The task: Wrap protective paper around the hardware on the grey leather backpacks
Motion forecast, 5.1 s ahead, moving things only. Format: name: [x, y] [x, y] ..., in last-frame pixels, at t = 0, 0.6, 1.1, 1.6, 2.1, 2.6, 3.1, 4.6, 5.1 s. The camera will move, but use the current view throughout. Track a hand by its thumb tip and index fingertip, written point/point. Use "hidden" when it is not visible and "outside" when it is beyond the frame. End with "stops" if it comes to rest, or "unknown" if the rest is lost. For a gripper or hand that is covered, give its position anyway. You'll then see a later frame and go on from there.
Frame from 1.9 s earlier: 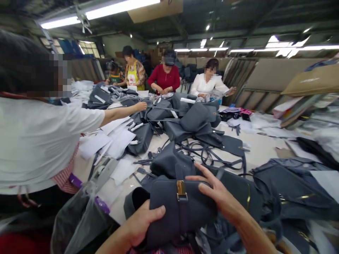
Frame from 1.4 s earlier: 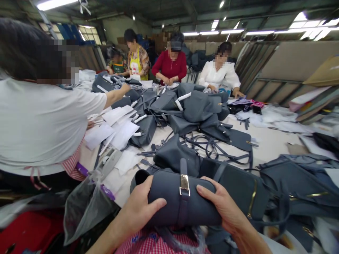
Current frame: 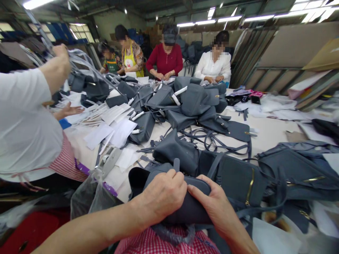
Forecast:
grey leather backpack with gold buckle: [183, 199] [180, 200] [177, 203] [174, 208] [174, 210] [173, 212] [172, 212] [173, 216] [168, 216]
left hand: [180, 190]/[179, 194] [173, 189]/[174, 193] [171, 188]/[173, 192] [187, 196]/[171, 185] [182, 192]/[176, 192] [179, 191]/[177, 200] [173, 190]/[170, 202] stops
right hand: [187, 185]/[192, 188] [186, 188]/[191, 190] [185, 192]/[190, 192] [186, 198]/[191, 205] [188, 199]/[193, 206] [188, 203]/[194, 210] [198, 203]/[197, 194] [196, 212]/[189, 212] [188, 199]/[185, 204]

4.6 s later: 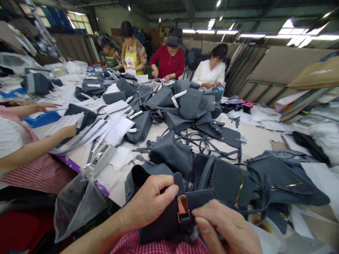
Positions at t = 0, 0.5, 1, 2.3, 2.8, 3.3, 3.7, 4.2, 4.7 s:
grey leather backpack with gold buckle: [175, 215] [170, 216] [167, 217] [174, 214] [178, 204] [175, 213] [174, 215] [172, 220] [172, 220]
left hand: [179, 186]/[173, 202] [178, 188]/[173, 202] [176, 186]/[172, 200] [182, 194]/[188, 196] [183, 194]/[172, 185] [185, 204]/[180, 187] [177, 207]/[181, 188] [181, 202]/[182, 188] [176, 204]/[182, 183]
right hand: [199, 212]/[191, 212] [190, 199]/[187, 204] [187, 203]/[181, 199] [186, 187]/[190, 190] [187, 182]/[191, 187] [188, 193]/[190, 200] [189, 195]/[191, 202] [187, 199]/[189, 208] [188, 200]/[189, 205]

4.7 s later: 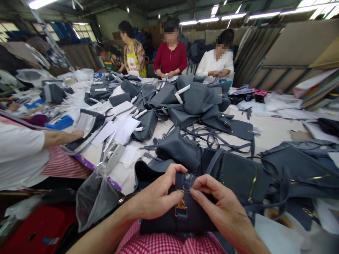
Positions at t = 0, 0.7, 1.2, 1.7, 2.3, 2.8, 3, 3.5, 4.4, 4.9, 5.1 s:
grey leather backpack with gold buckle: [177, 210] [179, 209] [180, 208] [182, 204] [179, 198] [179, 197] [180, 202] [183, 187] [177, 186] [192, 177] [197, 183]
small clear protective film: hidden [178, 194] [180, 196] [180, 191] [169, 170] [163, 158] [161, 154] hidden hidden hidden hidden
left hand: [180, 195]/[186, 175] [181, 196]/[186, 180] [185, 207]/[188, 187] [175, 196]/[178, 189] [174, 168]/[174, 171] [176, 169]/[174, 173] [161, 157]/[159, 161] [124, 160]/[124, 156] [142, 172]/[145, 175] [161, 197]/[165, 205] [166, 206]/[174, 208]
right hand: [192, 191]/[194, 196] [190, 190]/[194, 195] [190, 187]/[194, 193] [194, 184]/[198, 190] [192, 181]/[194, 186] [192, 183]/[196, 188] [192, 187]/[197, 193] [204, 172]/[206, 173] [210, 197]/[211, 215] [198, 152]/[196, 157] [198, 145]/[199, 153]

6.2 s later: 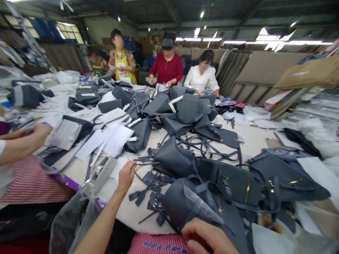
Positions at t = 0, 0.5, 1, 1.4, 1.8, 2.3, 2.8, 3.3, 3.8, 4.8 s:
grey leather tag with gold emblem: [139, 162] [187, 207] [202, 209] [207, 205] [211, 203] [202, 201] [201, 202] [203, 203] [198, 201] [197, 201]
left hand: [135, 165]/[137, 165] [187, 220]/[187, 222] [199, 185]/[202, 186] [209, 187]/[210, 194] [207, 201]/[207, 207] [206, 205]/[198, 198] [207, 216]/[199, 212] [202, 214]/[204, 212] [201, 213]/[203, 206] [204, 213]/[200, 207]

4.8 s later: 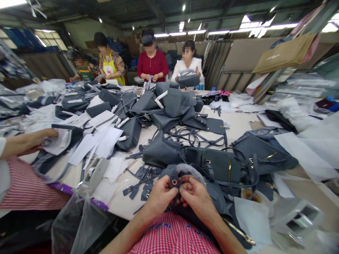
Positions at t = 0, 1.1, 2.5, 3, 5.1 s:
grey leather backpack with gold buckle: [191, 199] [191, 199] [191, 199] [191, 199] [207, 195]
grey leather tag with gold emblem: [174, 183] [179, 185] [184, 197] [182, 212] hidden
left hand: [179, 192]/[177, 187] [175, 188]/[178, 194] [174, 185]/[177, 186] [175, 179]/[175, 186] [188, 197]/[180, 201]
right hand: [178, 189]/[178, 182] [180, 199]/[176, 184] [191, 201]/[186, 181] [190, 218]/[186, 185] [239, 211]/[242, 206]

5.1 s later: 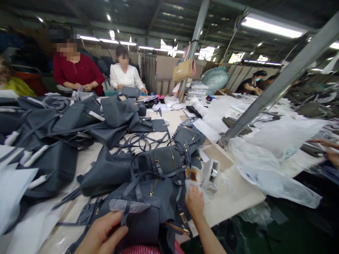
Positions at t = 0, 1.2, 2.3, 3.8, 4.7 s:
grey leather backpack with gold buckle: [143, 212] outside stops
grey leather tag with gold emblem: hidden [111, 253] [117, 236] outside [109, 249]
white protective paper sheet: [194, 190] outside [93, 253] outside outside
left hand: [130, 224]/[126, 233] [128, 209]/[130, 206] [123, 204]/[116, 214] [119, 237]/[122, 238] [117, 232]/[119, 240]
right hand: [187, 193]/[187, 188] [127, 248]/[127, 223] [122, 225]/[128, 216] [125, 220]/[128, 215] [119, 214]/[124, 215]

